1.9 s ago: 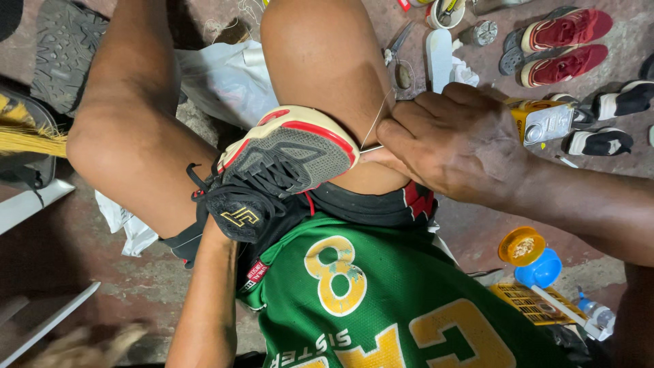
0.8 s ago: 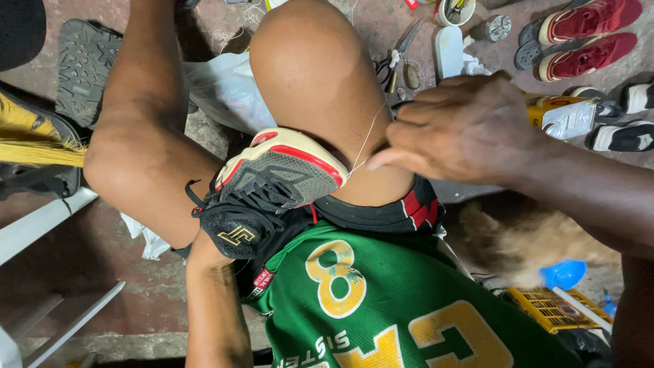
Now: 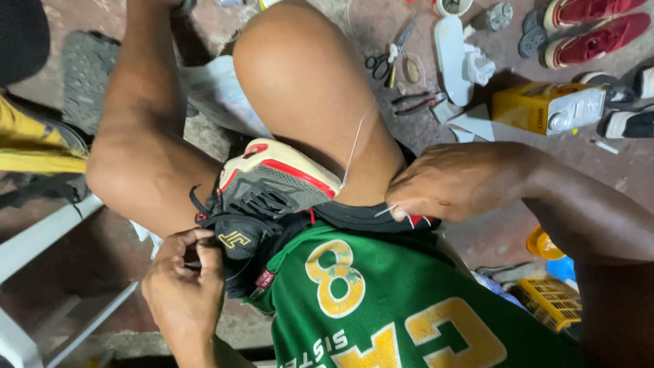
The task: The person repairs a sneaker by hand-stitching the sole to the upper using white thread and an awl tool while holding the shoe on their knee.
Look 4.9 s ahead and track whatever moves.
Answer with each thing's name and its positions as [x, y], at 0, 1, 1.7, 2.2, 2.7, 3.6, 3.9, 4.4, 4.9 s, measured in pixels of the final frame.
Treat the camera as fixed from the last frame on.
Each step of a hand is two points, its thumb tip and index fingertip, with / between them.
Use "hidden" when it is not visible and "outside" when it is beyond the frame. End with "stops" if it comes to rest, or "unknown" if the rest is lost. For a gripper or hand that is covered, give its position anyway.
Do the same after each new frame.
gray, red and cream sneaker: [268, 196] [241, 204] [284, 188] [268, 196] [262, 204] [277, 194] [269, 195] [221, 220] [264, 185]
wooden-handled awl: [393, 209] hidden [378, 136] [357, 182] [348, 202] [345, 179] [341, 166] [357, 178] [406, 160]
white thread: [354, 148] [205, 257] [341, 157] [323, 174] [323, 174] [323, 174] [323, 174] [256, 228] [222, 254]
left hand: [208, 240]/[206, 230] [190, 277]/[199, 296] [337, 186]/[284, 116] [316, 208]/[259, 134] [313, 215]/[257, 142] [328, 195]/[277, 130] [328, 196]/[276, 129] [159, 227]/[123, 201] [218, 260]/[222, 260]
right hand: [398, 217]/[406, 207] [328, 201]/[299, 137] [379, 133]/[362, 128] [368, 197]/[343, 170] [351, 208]/[312, 196] [388, 210]/[351, 176] [382, 203]/[327, 175] [316, 246]/[283, 193] [243, 242]/[237, 230]

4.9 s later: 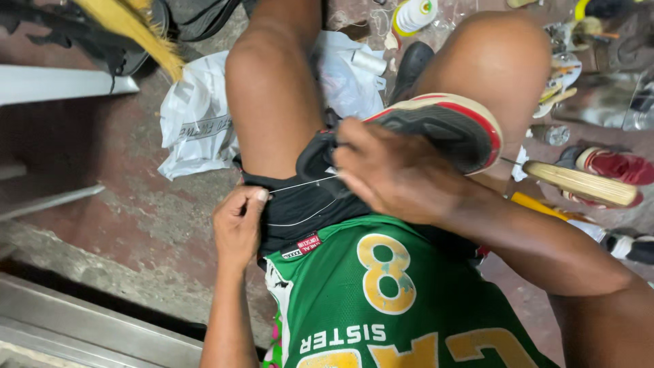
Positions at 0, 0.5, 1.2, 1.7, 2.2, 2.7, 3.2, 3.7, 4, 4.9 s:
gray, red and cream sneaker: [409, 138] [415, 138] [419, 136] [419, 134] [402, 139] [419, 142] [418, 133] [430, 128] [413, 133] [358, 154]
wooden-handled awl: [574, 182] [574, 182] [574, 182] [574, 182] [574, 182] [574, 182] [574, 182] [574, 182] [574, 182] [551, 158]
white thread: [301, 184] [331, 176] [311, 178] [286, 187] [236, 224] [317, 189] [352, 177] [362, 175] [569, 126] [569, 126]
left hand: [265, 192]/[263, 194] [312, 185]/[318, 170] [273, 187]/[269, 185] [210, 206]/[209, 205] [185, 245]/[183, 245] [229, 207]/[224, 194] [349, 181]/[343, 173] [307, 177]/[313, 181] [355, 187]/[349, 180] [337, 171]/[343, 150]
right hand: [347, 180]/[353, 165] [372, 167]/[362, 144] [375, 164]/[368, 146] [369, 167]/[361, 150] [317, 220]/[306, 204] [357, 168]/[359, 140] [357, 166]/[360, 145] [356, 163]/[357, 144] [360, 180]/[358, 165] [522, 185]/[530, 144]

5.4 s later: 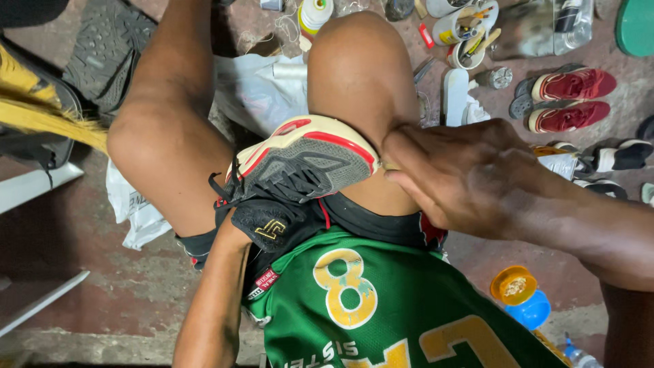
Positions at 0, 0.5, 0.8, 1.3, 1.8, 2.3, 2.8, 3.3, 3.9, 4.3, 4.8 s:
gray, red and cream sneaker: [296, 174] [299, 174] [295, 176] [293, 170] [285, 174] [285, 175] [276, 178] [272, 187] [330, 165] [310, 168] [310, 167]
wooden-handled awl: [390, 167] [389, 166] [389, 166] [388, 165] [396, 165] [404, 164] [390, 163] hidden hidden hidden hidden
white thread: [414, 145] [414, 145] [414, 145] [414, 145] [408, 150] [403, 154] [395, 162] [402, 156] [408, 165] [432, 162] [432, 167]
left hand: [274, 204]/[276, 179] [266, 198]/[266, 174] [261, 195]/[260, 172] [255, 188]/[255, 167] [255, 191]/[252, 169] [255, 191]/[257, 171] [253, 192]/[257, 174] [252, 204]/[259, 192] [334, 203]/[323, 183] [400, 176]/[394, 163] [387, 179]/[390, 154]
right hand: [394, 179]/[402, 161] [389, 178]/[395, 166] [395, 181]/[400, 171] [396, 185]/[401, 172] [404, 178]/[401, 158] [384, 178]/[421, 156] [382, 172]/[414, 164] [407, 158]/[452, 147] [404, 174]/[440, 158] [405, 169]/[433, 161] [410, 182]/[425, 171]

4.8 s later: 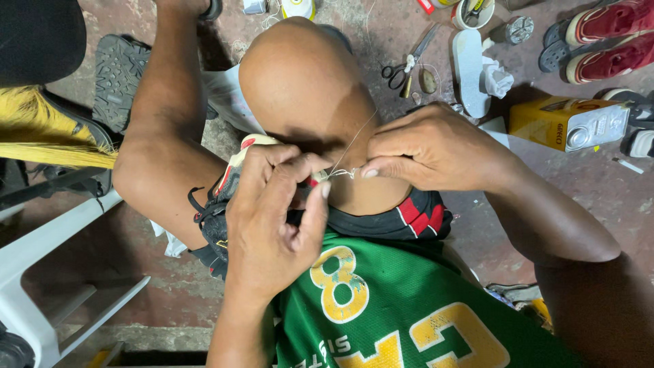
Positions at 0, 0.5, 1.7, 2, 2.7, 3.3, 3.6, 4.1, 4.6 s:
gray, red and cream sneaker: [235, 187] [238, 190] [268, 176] [268, 176] [246, 194] [248, 191] [248, 197] [267, 201] [273, 185]
wooden-handled awl: hidden hidden [362, 184] hidden hidden hidden hidden [402, 176] [360, 164]
white thread: [342, 173] [346, 164] [292, 189] [302, 195] [352, 149] [339, 198] [346, 204] [355, 168] [361, 153]
left hand: [326, 184]/[317, 160] [339, 177]/[324, 165] [266, 191]/[265, 165] [283, 194]/[269, 140] [375, 220]/[313, 133] [376, 211]/[297, 122] [369, 210]/[296, 126] [218, 253]/[192, 233] [206, 263]/[205, 294]
right hand: [368, 178]/[388, 162] [365, 168]/[373, 155] [309, 186]/[312, 170] [337, 193]/[338, 165] [411, 87]/[419, 83] [399, 124]/[393, 106] [389, 186]/[371, 147] [379, 203]/[366, 140] [321, 187]/[317, 138]

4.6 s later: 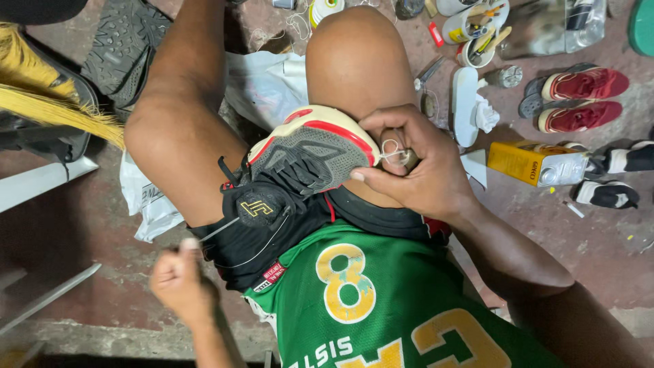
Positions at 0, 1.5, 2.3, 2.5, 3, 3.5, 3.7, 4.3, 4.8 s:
gray, red and cream sneaker: [301, 167] [298, 170] [292, 172] [284, 176] [290, 173] [304, 169] [293, 173] [297, 173] [326, 161]
wooden-handled awl: [406, 157] [401, 159] [395, 170] [425, 180] [388, 162] [425, 175] [387, 190] [407, 135] [406, 122]
white thread: [390, 151] [385, 156] [375, 167] [370, 170] [376, 166] [403, 121] [392, 120] [371, 165] [342, 117]
left hand: [193, 244]/[188, 277] [206, 218]/[221, 213] [247, 213]/[236, 226] [248, 210]/[236, 221] [226, 212]/[226, 229] [246, 217]/[250, 212] [255, 220]/[251, 220] [223, 216]/[213, 212] [381, 176]/[329, 113]
right hand: [359, 175]/[368, 125] [354, 177]/[362, 128] [358, 199]/[366, 112] [404, 214]/[399, 114] [361, 191]/[376, 154] [384, 174]/[391, 182] [340, 181]/[358, 181] [371, 127]/[382, 143] [367, 121]/[375, 138]

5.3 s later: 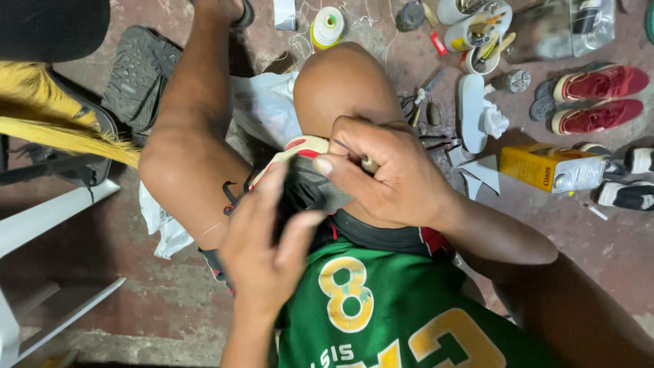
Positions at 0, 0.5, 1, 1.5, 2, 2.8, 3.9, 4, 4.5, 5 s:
gray, red and cream sneaker: [301, 182] [292, 188] [313, 171] [293, 194] [294, 195] [313, 178] [316, 169] [317, 170] [312, 170] [269, 193]
wooden-handled awl: [368, 164] [384, 154] [426, 161] [357, 203] [354, 202] [372, 175] hidden hidden hidden [411, 180]
white thread: [213, 228] [359, 166] [374, 153] [374, 153] [374, 153] [374, 153] [374, 153] [374, 153] [374, 153] [201, 222]
left hand: [298, 209]/[265, 170] [153, 233]/[112, 242] [356, 180]/[321, 107] [334, 205]/[295, 133] [337, 203]/[291, 137] [346, 189]/[335, 131] [358, 176]/[342, 125] [358, 175]/[343, 124] [358, 180]/[344, 126] [202, 226]/[176, 199]
right hand: [319, 161]/[348, 164] [363, 107]/[362, 123] [420, 150]/[404, 116] [363, 210]/[332, 187] [361, 212]/[332, 190] [412, 197]/[380, 167] [418, 178]/[376, 154] [416, 179]/[378, 153] [385, 168]/[364, 150] [281, 270]/[259, 222]

